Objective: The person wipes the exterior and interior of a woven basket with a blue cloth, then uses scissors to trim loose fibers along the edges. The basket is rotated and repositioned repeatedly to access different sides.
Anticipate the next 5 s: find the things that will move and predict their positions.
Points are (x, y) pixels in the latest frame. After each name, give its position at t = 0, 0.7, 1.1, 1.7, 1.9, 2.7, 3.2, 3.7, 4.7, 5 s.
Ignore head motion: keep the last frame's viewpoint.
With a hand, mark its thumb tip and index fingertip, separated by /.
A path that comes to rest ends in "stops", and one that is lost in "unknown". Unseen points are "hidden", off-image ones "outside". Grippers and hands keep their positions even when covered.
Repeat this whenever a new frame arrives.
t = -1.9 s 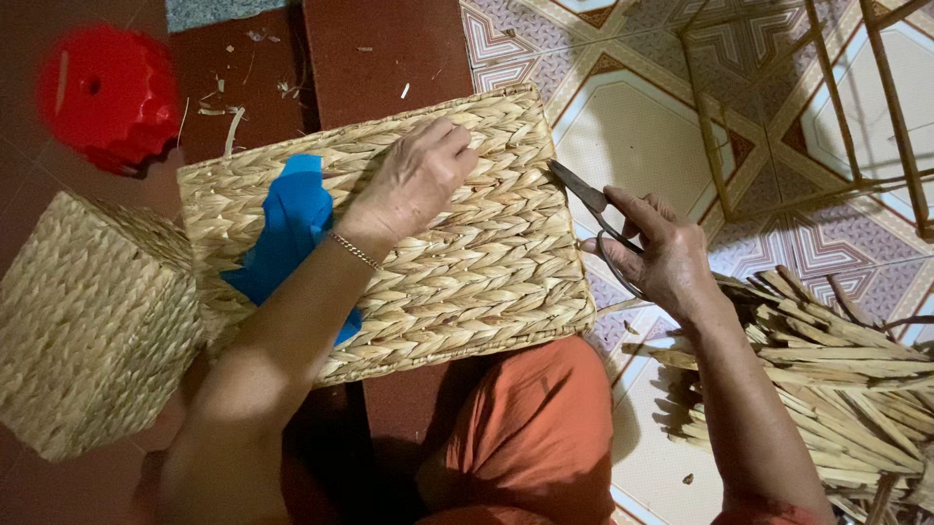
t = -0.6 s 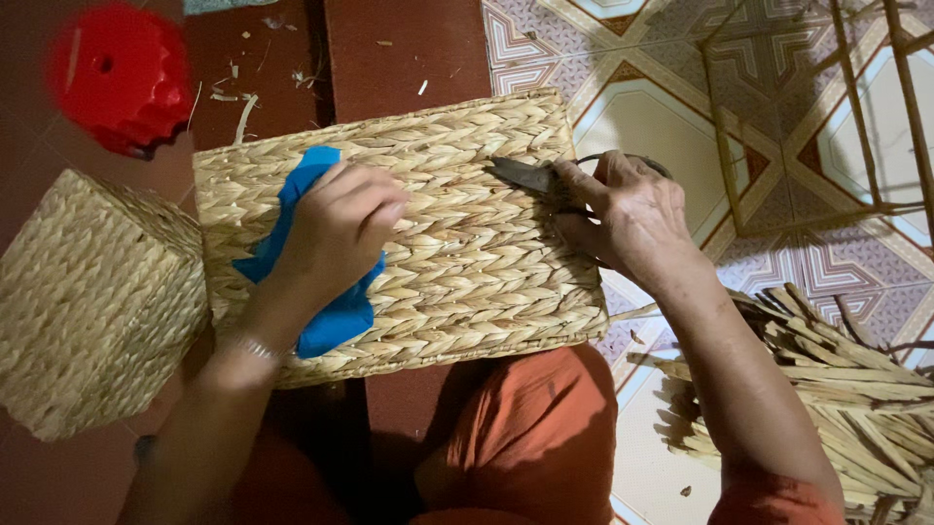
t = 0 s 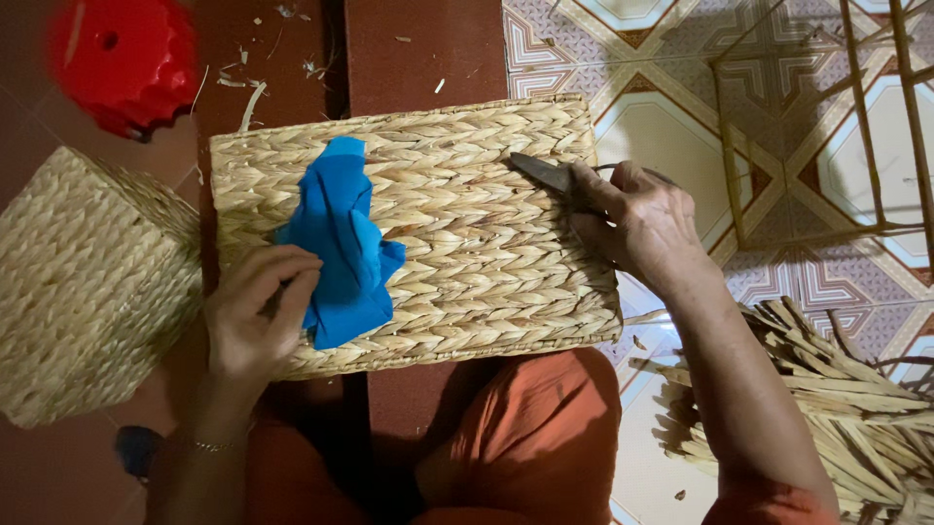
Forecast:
woven rectangular basket: (416, 236) (416, 236) (418, 226) (478, 236) (463, 227) (446, 220) (407, 235) (426, 209) (426, 231) (424, 226)
blue cloth: (339, 245) (339, 245) (339, 245) (329, 248) (253, 328) (258, 328) (658, 233) (234, 381) (299, 348) (634, 229)
black scissors: (572, 185) (660, 230) (653, 307) (608, 382) stops
left hand: (309, 271)/(313, 259) (227, 248)/(183, 226) (234, 269)/(245, 246) (268, 331)/(303, 309) (262, 330)/(308, 309) (260, 325)/(299, 296) (243, 339)/(272, 298) (239, 328)/(285, 298) (250, 336)/(287, 306) (229, 288)/(257, 267)
right hand: (578, 226)/(571, 168) (643, 242)/(671, 216) (660, 268)/(662, 253) (295, 342)/(268, 287) (294, 413)/(230, 386) (288, 449)/(251, 384) (653, 276)/(671, 251) (271, 474)/(225, 447) (350, 421)/(326, 389) (658, 298)/(671, 267)

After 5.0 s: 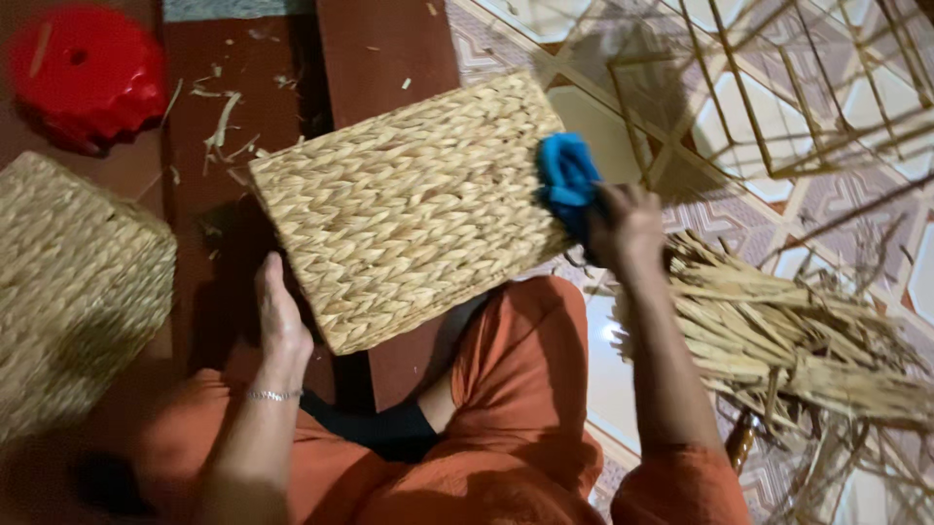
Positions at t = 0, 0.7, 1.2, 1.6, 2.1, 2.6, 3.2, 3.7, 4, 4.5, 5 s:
woven rectangular basket: (416, 209) (434, 222) (442, 184) (431, 190) (434, 189) (432, 191) (446, 174) (423, 188) (436, 182) stops
blue cloth: (569, 182) (571, 150) (602, 197) (680, 138) (440, 166) (490, 157) (305, 253) (589, 116) (467, 150) (449, 151) (425, 116)
left hand: (270, 258)/(278, 250) (270, 191)/(264, 191) (285, 247)/(264, 224) (320, 279)/(265, 238) (280, 274)/(260, 238) (298, 271)/(266, 235) (308, 266)/(275, 233) (287, 270)/(262, 231) (287, 267)/(266, 228) stops
right hand: (593, 212)/(598, 187) (574, 157)/(582, 129) (601, 203)/(614, 176) (657, 196)/(686, 152) (455, 220)/(443, 196) (518, 205)/(511, 172) (356, 326)/(332, 288) (608, 157)/(611, 138) (487, 204)/(485, 174) (524, 189)/(505, 150) (448, 177)/(439, 161)

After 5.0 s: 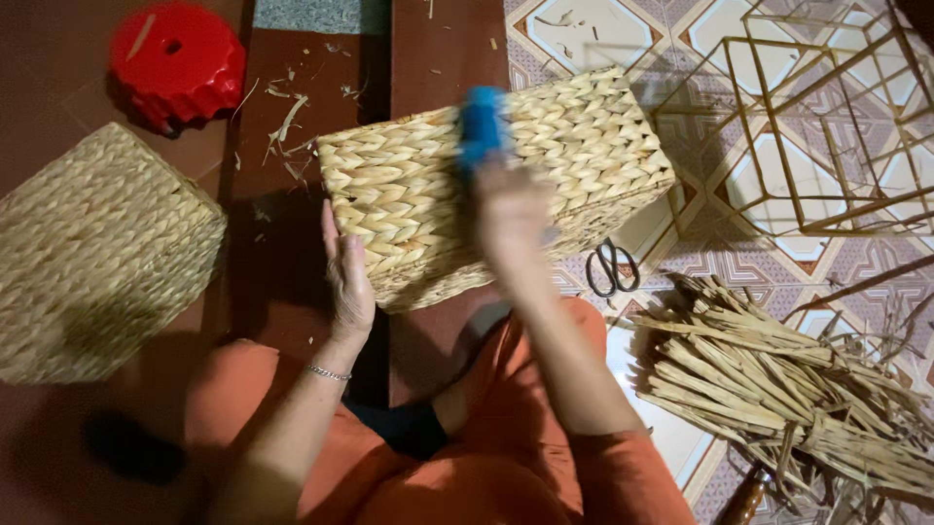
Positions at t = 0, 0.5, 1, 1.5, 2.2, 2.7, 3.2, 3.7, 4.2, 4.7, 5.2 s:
woven rectangular basket: (489, 182) (485, 200) (490, 191) (486, 203) (492, 195) (492, 193) (551, 129) (605, 170) (511, 231) (515, 203) (579, 159)
blue cloth: (483, 131) (575, 101) (348, 211) (652, 137) (475, 198) (687, 185) (768, 140) (611, 183) (456, 336) (658, 124) (568, 154)
left hand: (351, 241)/(331, 208) (356, 249)/(331, 214) (366, 247)/(357, 221) (353, 250)/(330, 213) (348, 249)/(330, 214) (366, 249)/(336, 219) (376, 225)/(364, 198) (330, 193)/(298, 159) (351, 196)/(359, 225) (369, 152)/(379, 196) (455, 133)/(449, 174)
right hand: (503, 182)/(497, 166) (592, 139)/(586, 114) (397, 264)/(392, 230) (652, 166)/(658, 162) (516, 239)/(507, 217) (696, 182)/(687, 178) (778, 168)/(770, 152) (642, 286)/(666, 243) (521, 406)/(509, 366) (683, 162)/(694, 133) (579, 211)/(584, 191)

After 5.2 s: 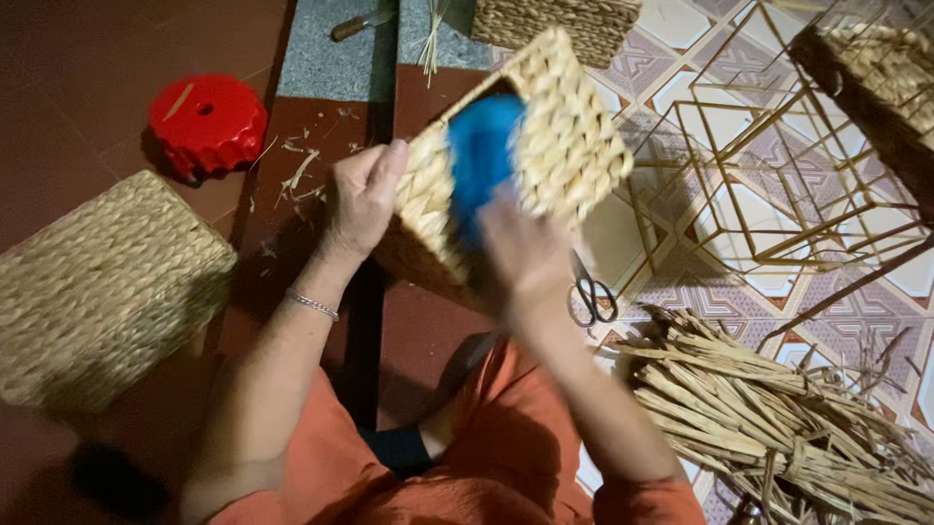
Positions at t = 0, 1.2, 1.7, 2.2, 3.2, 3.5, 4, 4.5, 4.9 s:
woven rectangular basket: (504, 172) (525, 219) (501, 231) (530, 225) (527, 226) (527, 212) (496, 211) (522, 207) (512, 240)
blue cloth: (485, 163) (512, 198) (633, 179) (496, 227) (549, 195) (420, 251) (629, 174) (444, 281) (655, 251)
left hand: (393, 148)/(392, 185) (427, 154)/(410, 190) (434, 174)/(435, 199) (444, 187)/(430, 212) (405, 172)/(416, 205) (425, 185)/(410, 188) (401, 137)/(389, 181) (405, 158)/(394, 181) (413, 182)/(400, 208)
right hand: (499, 213)/(501, 194) (550, 248)/(540, 219) (631, 213)/(655, 178) (507, 283)/(505, 251) (537, 255)/(545, 222) (468, 296)/(446, 264) (607, 210)/(615, 190) (497, 323)/(481, 288) (655, 258)/(661, 243)

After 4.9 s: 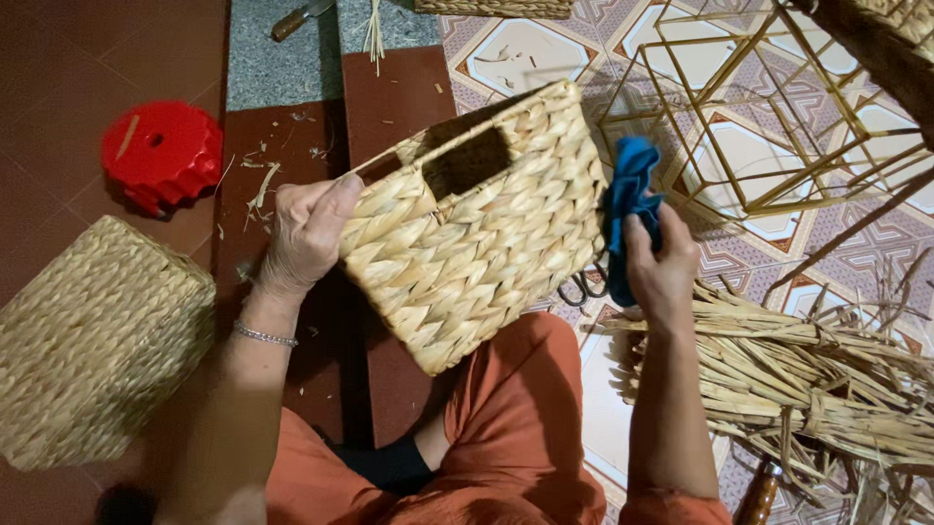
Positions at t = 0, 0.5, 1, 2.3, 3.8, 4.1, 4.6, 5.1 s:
woven rectangular basket: (470, 226) (382, 249) (371, 257) (378, 276) (362, 304) (380, 282) (389, 272) (392, 241)
blue cloth: (630, 211) (525, 361) (511, 367) (395, 389) (457, 222) (425, 300) (413, 357) (435, 334)
left hand: (349, 184)/(344, 213) (241, 223)/(236, 195) (236, 309)/(241, 276) (232, 309)/(254, 315) (232, 308)/(245, 314) (241, 300)/(254, 300) (259, 297)/(261, 283) (309, 276)/(307, 260)
right hand: (632, 219)/(636, 201) (527, 379)/(530, 356) (509, 379)/(509, 369) (439, 413)/(408, 386) (481, 234)/(468, 218) (468, 328)/(441, 303) (444, 386)/(421, 357) (472, 340)/(456, 319)

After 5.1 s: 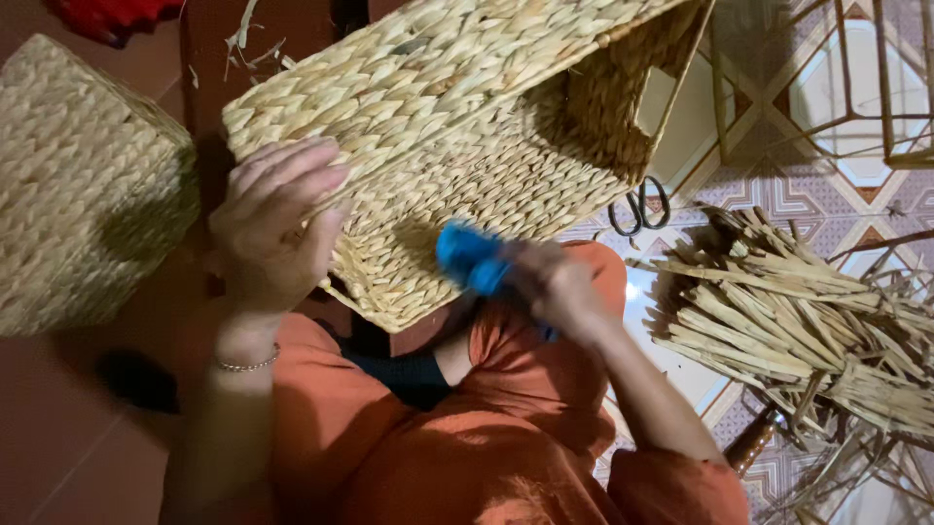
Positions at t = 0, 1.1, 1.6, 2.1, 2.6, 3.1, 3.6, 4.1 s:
woven rectangular basket: (467, 153) (450, 178) (478, 174) (474, 164) (492, 173) (476, 174) (469, 172) (420, 109)
blue cloth: (476, 260) (543, 165) (383, 253) (590, 189) (597, 58) (537, 91) (659, 168) (626, 175)
left hand: (343, 191)/(342, 168) (345, 200)/(338, 183) (333, 190)/(319, 172) (298, 190)/(303, 159) (277, 251)/(290, 165) (330, 238)/(231, 163) (392, 298)/(356, 267) (344, 247)/(306, 205)
right hand: (518, 271)/(505, 246) (559, 190)/(559, 183) (407, 299)/(407, 281) (621, 195)/(619, 173) (592, 149)/(599, 102) (596, 178)/(580, 120) (674, 167)/(679, 144) (633, 164)/(631, 147)

